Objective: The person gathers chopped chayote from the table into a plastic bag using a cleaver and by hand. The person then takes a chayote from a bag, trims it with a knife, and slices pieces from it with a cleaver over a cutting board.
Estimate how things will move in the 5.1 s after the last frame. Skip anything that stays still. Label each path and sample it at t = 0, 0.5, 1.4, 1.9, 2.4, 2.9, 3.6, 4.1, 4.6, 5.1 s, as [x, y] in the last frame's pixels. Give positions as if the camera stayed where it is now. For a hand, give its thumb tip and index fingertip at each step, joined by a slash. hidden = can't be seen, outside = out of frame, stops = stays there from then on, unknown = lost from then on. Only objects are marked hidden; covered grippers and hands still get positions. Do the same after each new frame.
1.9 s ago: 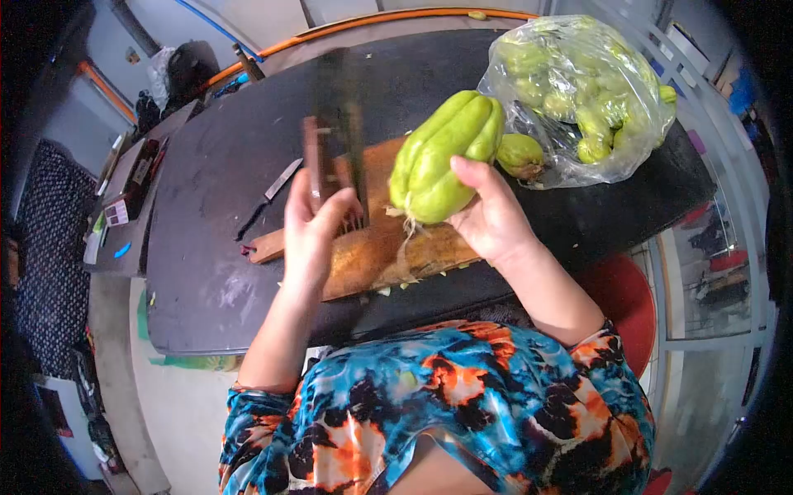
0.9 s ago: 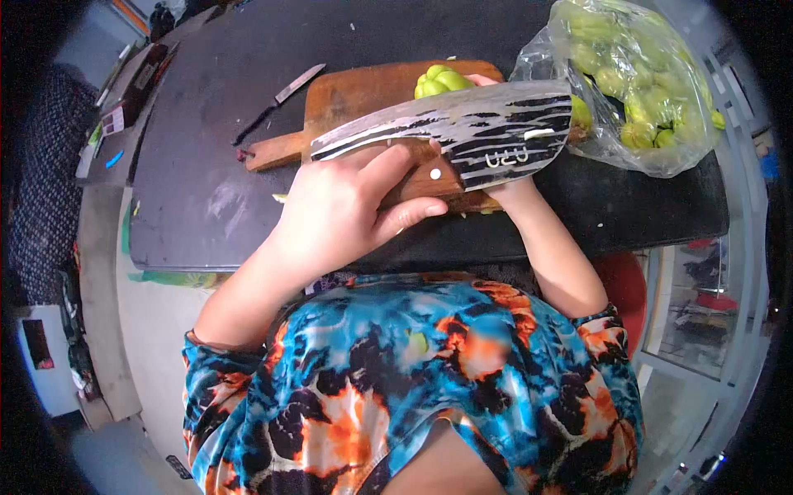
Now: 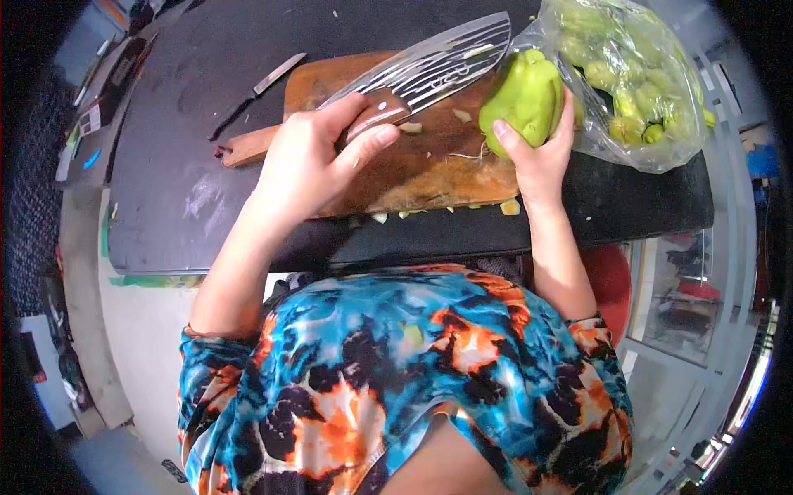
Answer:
striped cleaver with wooden handle: [421, 74] [482, 148] [499, 146] [494, 121] [508, 74] [410, 35] [418, 43] [358, 57] [384, 93] [489, 174]
large green chayote: [523, 101] [497, 79] [512, 74] [528, 73] [556, 94] [580, 115] [561, 73] [532, 135] [534, 146] [524, 91]
left hand: [387, 135]/[366, 117] [438, 220]/[410, 182] [449, 242]/[409, 193] [442, 196]/[421, 154] [471, 161]/[407, 122] [391, 86]/[371, 72] [369, 137]/[345, 121] [326, 145]/[307, 142] [349, 179]/[322, 163] [444, 249]/[414, 208]
right hand: [495, 122]/[538, 79] [474, 134]/[515, 88] [515, 123]/[519, 78] [489, 136]/[541, 82] [529, 100]/[578, 63] [544, 130]/[607, 93] [586, 82]/[571, 63] [546, 144]/[562, 112] [522, 166]/[555, 121] [523, 141]/[524, 107]

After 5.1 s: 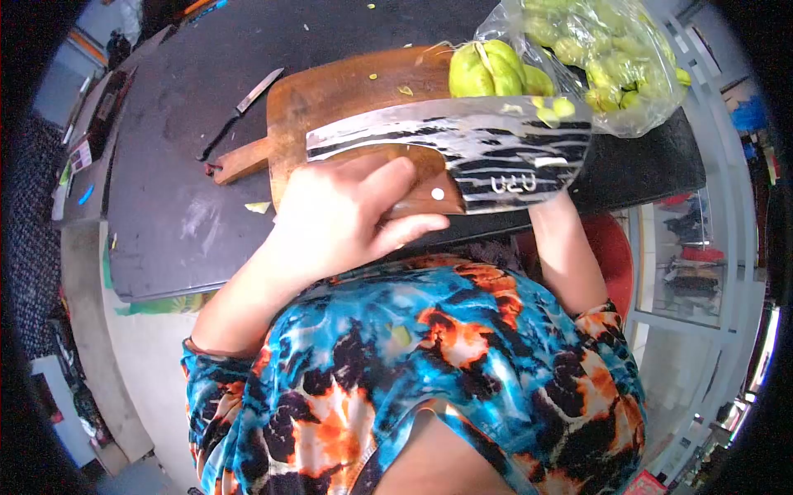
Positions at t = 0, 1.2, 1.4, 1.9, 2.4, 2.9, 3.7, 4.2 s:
striped cleaver with wooden handle: [458, 151] [456, 135] [432, 127] [458, 114] [464, 109] [459, 102] [435, 108] [487, 157]
large green chayote: [486, 72] [480, 72] [491, 75] [486, 77] [486, 75] [478, 139] [516, 126] [489, 86]
left hand: [426, 228]/[392, 192] [419, 197]/[399, 165] [401, 184]/[379, 158] [442, 169]/[415, 144] [453, 156]/[421, 138] [432, 135]/[410, 120] [406, 180]/[376, 162] [457, 228]/[419, 188]
right hand: [490, 118]/[489, 87] [477, 127]/[480, 101] [464, 140]/[491, 88] [467, 139]/[481, 102] [464, 139]/[483, 94] [448, 161]/[469, 102] [548, 101]/[504, 79] [551, 101]/[487, 81]

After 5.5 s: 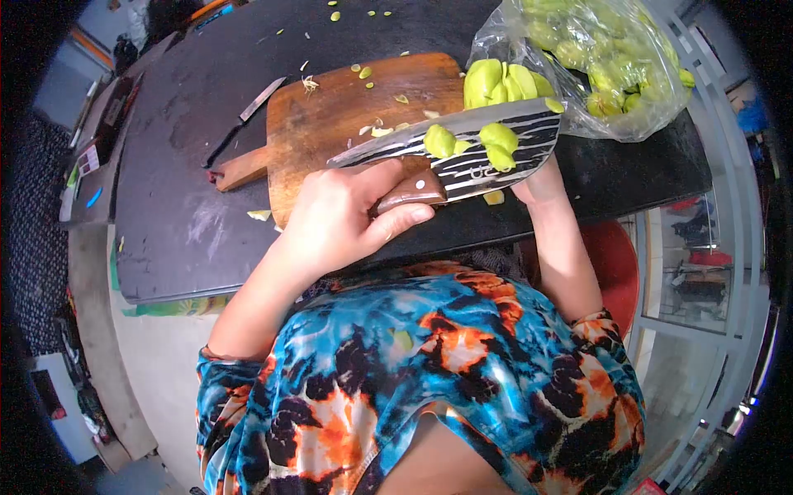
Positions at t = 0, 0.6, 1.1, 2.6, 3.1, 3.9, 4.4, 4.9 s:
striped cleaver with wooden handle: [452, 151] [392, 113] [406, 96] [365, 89] [304, 86] [258, 52] [423, 84] [431, 95]
large green chayote: [499, 87] [530, 136] [510, 135] [447, 118] [422, 109] [451, 41] [440, 29] [432, 34]
left hand: [421, 215]/[400, 189] [375, 164]/[359, 149] [366, 176]/[349, 163] [311, 169]/[321, 168] [281, 157]/[301, 156] [244, 76]/[275, 84] [401, 141]/[394, 110] [404, 146]/[401, 113]
right hand: [511, 124]/[493, 100] [501, 175]/[528, 112] [481, 172]/[528, 99] [450, 146]/[456, 95] [411, 129]/[433, 66] [485, 25]/[429, 23] [475, 18]/[420, 26] [469, 15]/[419, 32]

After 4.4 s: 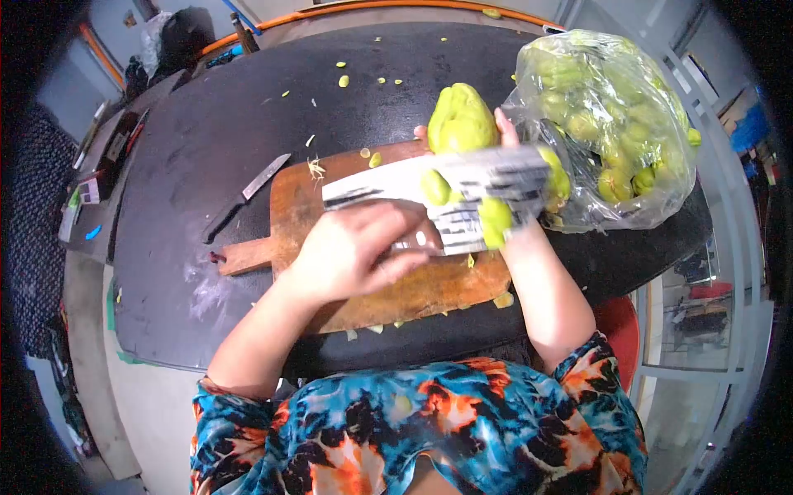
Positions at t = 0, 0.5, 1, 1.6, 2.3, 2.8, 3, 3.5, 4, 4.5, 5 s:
striped cleaver with wooden handle: [444, 198] [452, 214] [445, 202] [433, 187] [408, 154] [428, 184] [433, 189] [345, 105] [434, 195] [334, 109] [441, 193]
large green chayote: [462, 124] [456, 135] [450, 128] [455, 123] [464, 128] [438, 116] [429, 121] [464, 136] [449, 117] [464, 137] [445, 117]
left hand: [417, 263]/[411, 228] [421, 270]/[420, 235] [420, 264]/[413, 227] [424, 248]/[407, 219] [398, 216]/[374, 195] [408, 258]/[388, 220] [411, 260]/[394, 222] [337, 165]/[326, 165] [417, 266]/[398, 230] [337, 162]/[323, 158] [421, 267]/[402, 230]
right hand: [501, 111]/[440, 119] [497, 112]/[441, 132] [491, 120]/[437, 122] [497, 114]/[447, 121] [502, 117]/[458, 109] [478, 123]/[433, 125] [477, 129]/[429, 132] [504, 117]/[440, 115] [491, 118]/[441, 120] [504, 117]/[436, 119] [489, 120]/[444, 118]

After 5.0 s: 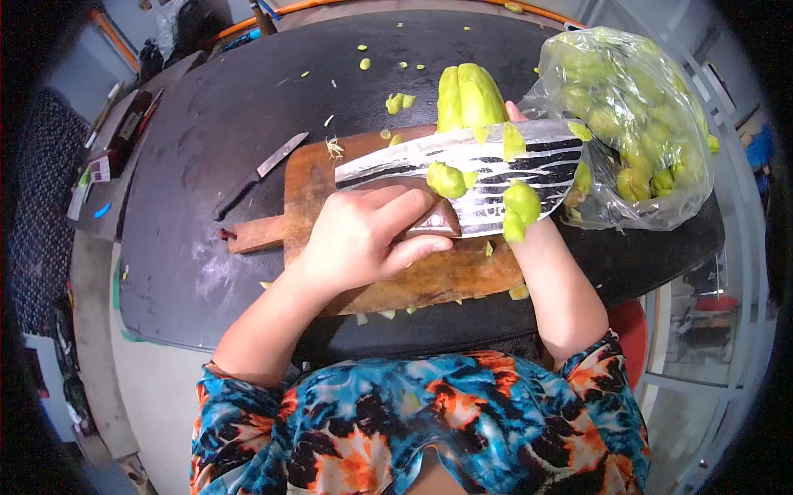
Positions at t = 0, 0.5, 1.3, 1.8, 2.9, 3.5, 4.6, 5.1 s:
striped cleaver with wooden handle: [465, 176] [346, 73] [426, 144] [351, 78] [449, 161] [446, 161] [470, 197] [470, 192]
large green chayote: [471, 99] [533, 107] [508, 93] [493, 125] [451, 97] [482, 91] [493, 122] [484, 120]
left hand: [440, 251]/[422, 211] [335, 127]/[328, 130] [410, 207]/[394, 185] [338, 134]/[330, 139] [429, 236]/[401, 209] [417, 229]/[396, 205] [446, 264]/[428, 222] [451, 257]/[428, 223]
right hand: [516, 106]/[470, 101] [581, 99]/[502, 79] [551, 104]/[503, 88] [541, 106]/[460, 100] [493, 124]/[455, 118] [527, 100]/[479, 87] [537, 112]/[477, 118] [526, 113]/[470, 116]

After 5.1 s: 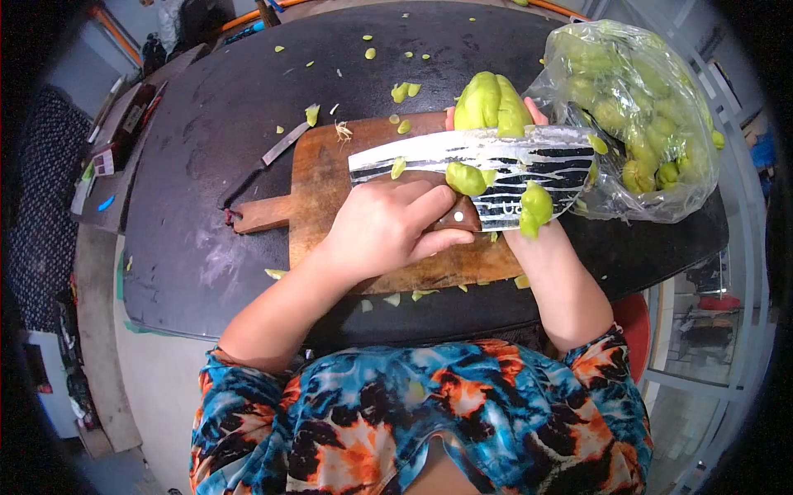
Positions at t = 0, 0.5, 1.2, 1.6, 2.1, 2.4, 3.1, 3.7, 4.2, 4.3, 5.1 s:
striped cleaver with wooden handle: [478, 176] [476, 172] [467, 160] [471, 154] [392, 74] [458, 154] [347, 65] [452, 146] [473, 177] [481, 197] [400, 85]
large green chayote: [492, 105] [487, 104] [496, 97] [473, 98] [498, 107] [478, 90] [500, 108] [461, 81] [492, 95] [494, 104] [487, 125]
left hand: [460, 241]/[437, 207] [460, 237]/[439, 205] [459, 229]/[437, 201] [457, 225]/[431, 192] [369, 131]/[377, 145] [433, 216]/[414, 193] [337, 119]/[333, 119] [431, 218]/[410, 187] [452, 252]/[422, 217] [458, 266]/[436, 224] [389, 157]/[367, 153]
right hand: [534, 99]/[478, 102] [532, 101]/[471, 99] [528, 101]/[483, 98] [500, 120]/[460, 112] [536, 91]/[488, 84] [523, 92]/[461, 93] [547, 92]/[472, 81] [519, 112]/[476, 100] [524, 99]/[476, 92] [530, 100]/[476, 93] [534, 99]/[470, 88]

